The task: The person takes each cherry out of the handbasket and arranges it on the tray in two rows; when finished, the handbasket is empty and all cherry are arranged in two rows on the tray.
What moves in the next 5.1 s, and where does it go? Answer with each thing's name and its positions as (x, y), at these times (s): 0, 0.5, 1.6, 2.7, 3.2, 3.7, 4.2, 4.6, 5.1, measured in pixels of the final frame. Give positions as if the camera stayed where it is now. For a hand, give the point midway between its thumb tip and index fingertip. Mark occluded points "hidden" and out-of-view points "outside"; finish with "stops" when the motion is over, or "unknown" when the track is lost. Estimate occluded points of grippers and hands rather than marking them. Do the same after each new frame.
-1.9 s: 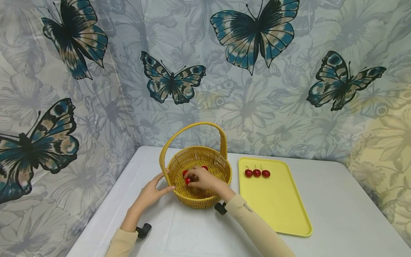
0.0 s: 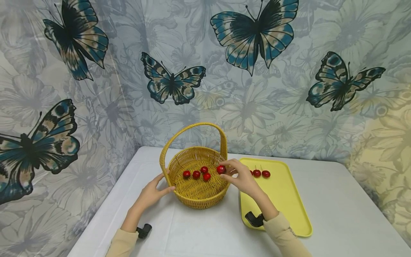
red cherry: (221, 169) (238, 169) (267, 170) (275, 174) stops
right hand: (226, 172) (243, 171) (271, 171) (280, 176) (279, 175) (280, 176) (280, 173) (277, 167) (264, 165)

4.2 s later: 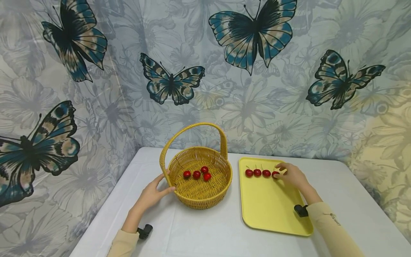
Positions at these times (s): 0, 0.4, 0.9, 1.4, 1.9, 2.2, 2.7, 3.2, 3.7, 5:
right hand: (281, 172) (277, 166) (264, 164) (245, 165) (225, 167) (218, 170) (212, 173) (210, 175) (210, 178) (211, 172)

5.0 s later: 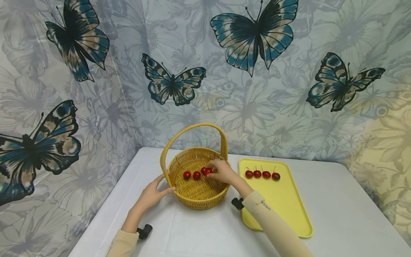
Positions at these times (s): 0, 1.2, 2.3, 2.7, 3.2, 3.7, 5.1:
red cherry: (208, 172) (216, 166) (234, 164) (240, 165) (245, 167) (248, 175) (251, 186)
right hand: (212, 173) (219, 167) (237, 165) (242, 166) (249, 168) (252, 175) (256, 189)

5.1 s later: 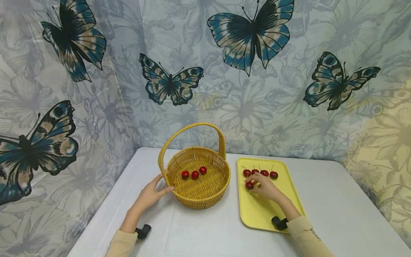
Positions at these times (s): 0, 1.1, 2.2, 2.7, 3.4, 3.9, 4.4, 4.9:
right hand: (254, 187) (253, 184) (225, 175) (217, 173) (211, 170) (207, 172) (207, 173) (208, 176)

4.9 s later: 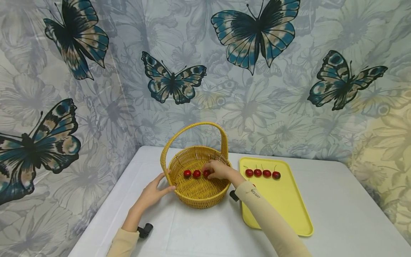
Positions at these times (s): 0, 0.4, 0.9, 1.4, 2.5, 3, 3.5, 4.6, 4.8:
red cherry: (207, 173) (207, 174) (208, 171) (212, 169) (226, 167) (239, 168) (252, 172) (263, 186) (263, 186)
right hand: (210, 176) (210, 176) (211, 173) (215, 170) (230, 169) (243, 170) (256, 173) (267, 187) (266, 187)

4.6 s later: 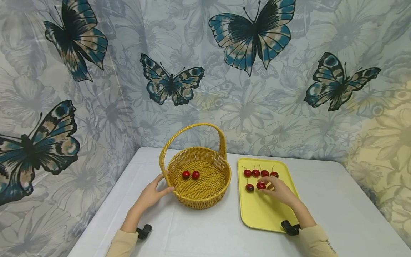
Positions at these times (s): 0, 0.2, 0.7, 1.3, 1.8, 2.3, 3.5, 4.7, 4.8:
right hand: (265, 187) (264, 187) (264, 189) (265, 186) (256, 180) (239, 176) (210, 176) (199, 177) (199, 177)

